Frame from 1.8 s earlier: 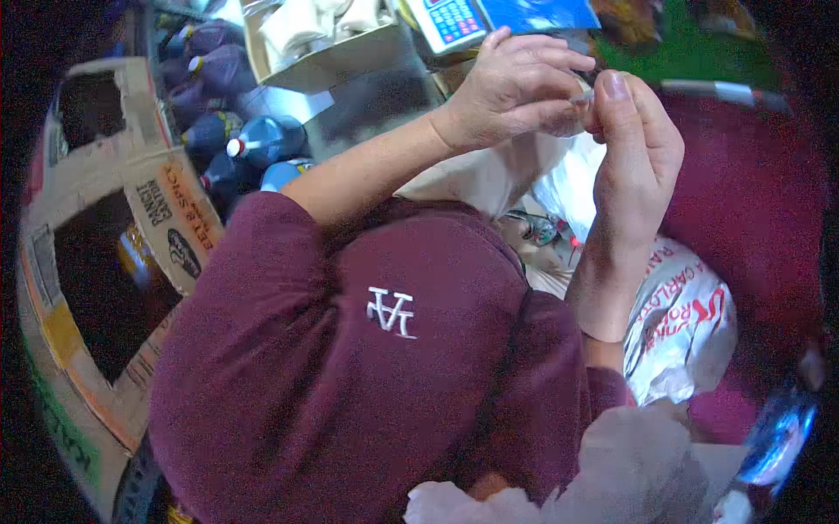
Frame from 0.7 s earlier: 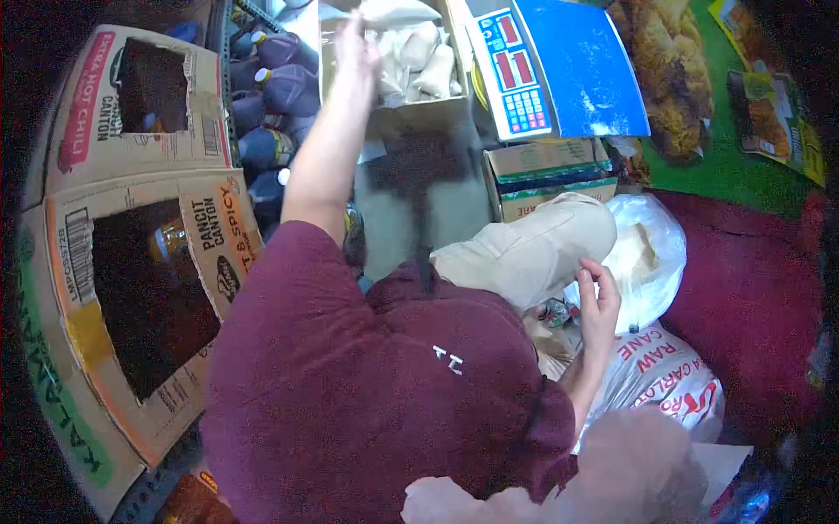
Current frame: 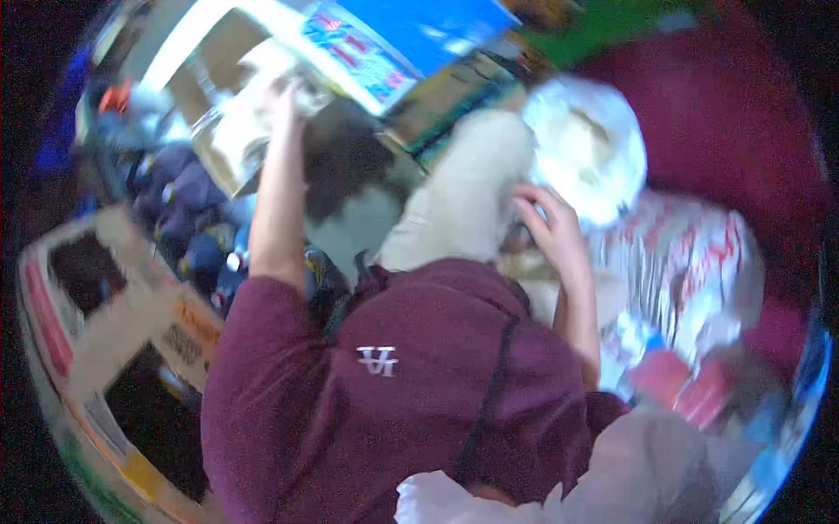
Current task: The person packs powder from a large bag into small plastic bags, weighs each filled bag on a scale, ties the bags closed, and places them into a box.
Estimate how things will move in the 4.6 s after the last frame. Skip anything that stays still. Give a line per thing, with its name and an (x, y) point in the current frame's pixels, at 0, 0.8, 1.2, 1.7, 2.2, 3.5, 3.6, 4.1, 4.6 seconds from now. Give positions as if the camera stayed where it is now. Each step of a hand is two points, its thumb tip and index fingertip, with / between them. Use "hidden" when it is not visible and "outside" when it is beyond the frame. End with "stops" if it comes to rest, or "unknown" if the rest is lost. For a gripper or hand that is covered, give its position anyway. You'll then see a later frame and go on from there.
small clear plastic bag: hidden hidden hidden (705, 291) (702, 300) (684, 183) (647, 215) (661, 228) (660, 289)
left hand: (301, 79)/(294, 73) (578, 162)/(599, 173) (612, 173)/(620, 177) (632, 155)/(635, 162) (613, 136)/(624, 147) (676, 224)/(672, 210) (673, 210)/(671, 197) (688, 206)/(690, 203) (656, 287)/(665, 285)
right hand: (521, 204)/(519, 194) (625, 337)/(625, 331) (658, 363)/(658, 361) (697, 304)/(695, 306) (705, 302)/(707, 309) (652, 247)/(662, 241) (627, 248)/(636, 243) (615, 294)/(624, 289) (665, 309)/(677, 296)

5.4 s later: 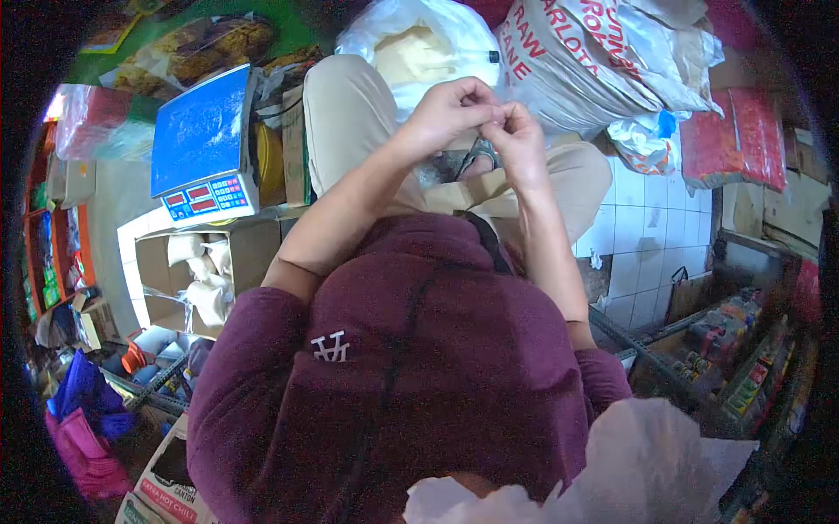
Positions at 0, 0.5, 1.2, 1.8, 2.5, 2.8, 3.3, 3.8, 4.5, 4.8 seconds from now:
small clear plastic bag: (490, 121) (475, 41) hidden hidden hidden hidden hidden (366, 9) (399, 35) (400, 34)
clear cut-bottle scoop with black cap: (465, 60) (455, 64) (442, 69) (434, 67) (454, 77) (416, 59) (402, 61) (410, 84) (426, 12) (424, 5)
left hand: (499, 113)/(496, 109) (458, 16)/(458, 10) outside outside outside outside outside outside (384, 12)/(392, 11) (381, 11)/(390, 6)
right hand: (479, 120)/(488, 122) (494, 66)/(506, 70) (454, 65)/(460, 54) (436, 51)/(453, 51) (461, 70)/(463, 65) (420, 56)/(429, 46) (407, 54)/(403, 50) (417, 85)/(408, 74) (439, 17)/outside (439, 14)/outside

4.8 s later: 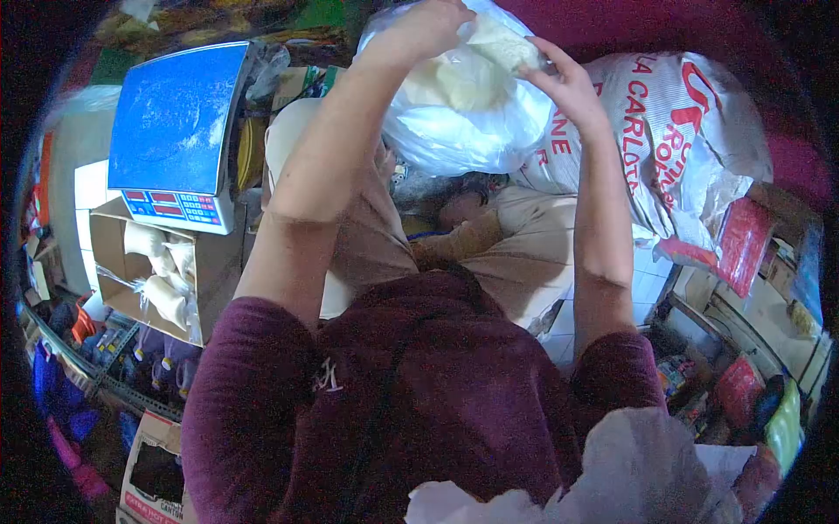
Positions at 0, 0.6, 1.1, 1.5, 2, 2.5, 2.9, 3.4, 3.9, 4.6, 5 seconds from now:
small clear plastic bag: (456, 63) (464, 74) (468, 65) (418, 63) (407, 35) (416, 8) (420, 22) (429, 44) (438, 48) (433, 49) hidden
clear cut-bottle scoop with black cap: (505, 47) (508, 35) (510, 17) (482, 81) (480, 88) (419, 88) (447, 75) (510, 25) (500, 23) (515, 9) (468, 47)
left hand: (447, 28)/(460, 22) (490, 34)/(504, 11) (492, 21)/outside (410, 6)/(407, 11) outside outside outside (442, 11)/outside (459, 14)/outside (454, 6)/outside unknown
right hand: (520, 73)/(528, 42) (521, 48)/(533, 25) (539, 16)/(537, 2) (493, 80)/(499, 59) (489, 85)/(491, 78) (418, 91)/(413, 76) (466, 88)/(463, 64) (532, 46)/(538, 17) (517, 31)/(527, 8) (538, 18)/outside unknown

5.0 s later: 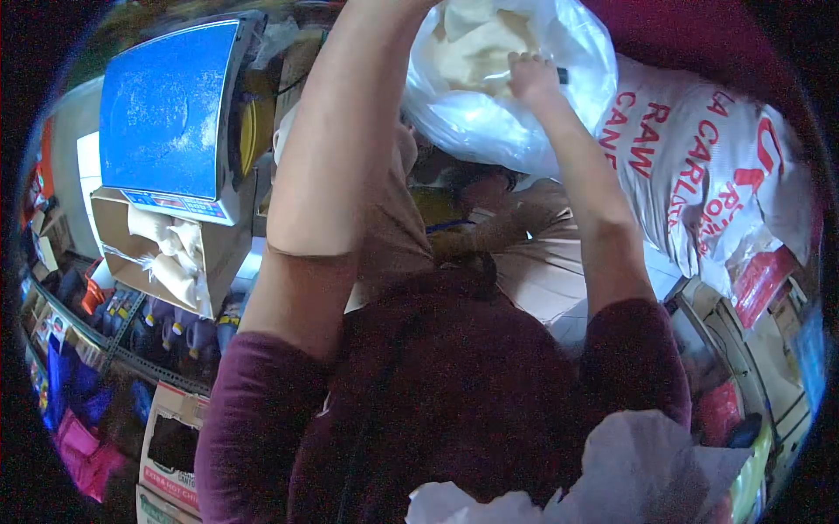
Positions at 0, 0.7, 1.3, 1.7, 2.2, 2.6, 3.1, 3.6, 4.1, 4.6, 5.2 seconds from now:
small clear plastic bag: hidden hidden (494, 37) (496, 44) (478, 27) (490, 4) (482, 10) (487, 27) (481, 34) (477, 50) (504, 102)
clear cut-bottle scoop with black cap: (526, 35) (451, 73) (594, 18) outside (530, 67) (497, 69) (461, 70) outside outside (527, 78) (510, 80)

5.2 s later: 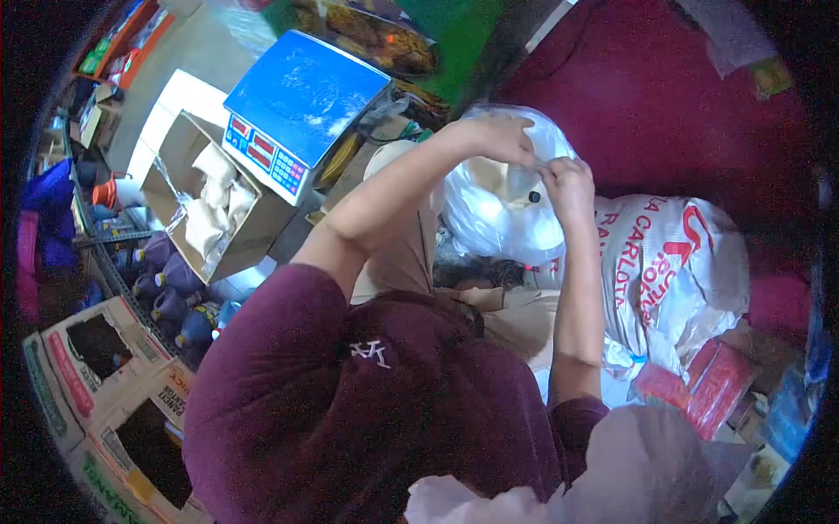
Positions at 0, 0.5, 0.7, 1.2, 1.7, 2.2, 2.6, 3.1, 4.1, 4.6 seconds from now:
small clear plastic bag: (511, 177) (425, 126) (390, 109) (314, 78) (290, 66) (288, 66) (286, 85) (287, 74) stops

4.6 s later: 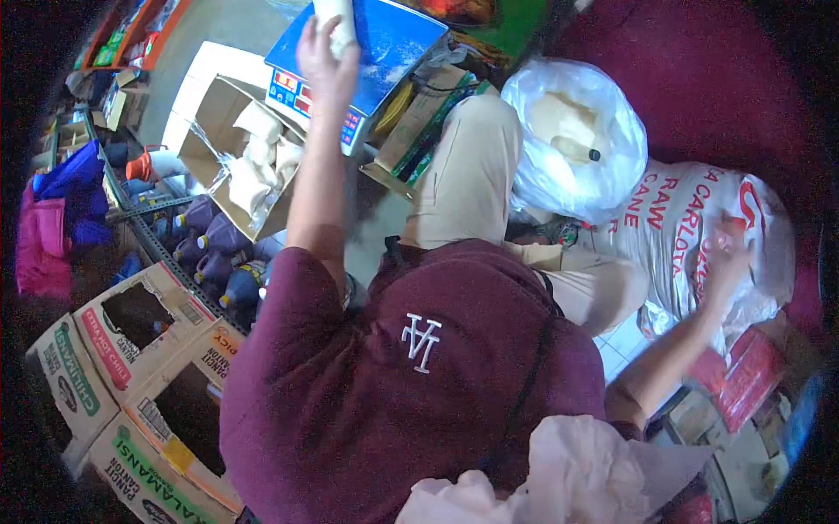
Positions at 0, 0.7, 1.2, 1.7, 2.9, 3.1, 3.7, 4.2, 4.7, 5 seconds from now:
small clear plastic bag: (337, 22) (337, 34) (337, 34) (337, 34) (337, 34) (337, 34) (354, 42) (352, 37) (352, 35) (357, 41)
clear cut-bottle scoop with black cap: (574, 149) (574, 149) (576, 147) (568, 148) (381, 98) (384, 117) (386, 106) (381, 90) (389, 81) (386, 73)
left hand: (362, 44)/(353, 18) (636, 202)/(651, 183) (529, 115)/(536, 79) (518, 105)/(521, 75) (372, 87)/(370, 54) (325, 108)/(317, 81) (347, 78)/(347, 73) (358, 66)/(356, 60) (372, 65)/(372, 61) (343, 70)/(334, 56)
right hand: (711, 230)/(713, 214) (652, 196)/(636, 171) (591, 143)/(598, 133) (573, 162)/(588, 160) (421, 144)/(424, 124) (391, 105)/(383, 120) (389, 133)/(410, 94) (390, 108)/(399, 79) (388, 95)/(401, 70) (387, 89)/(403, 66)

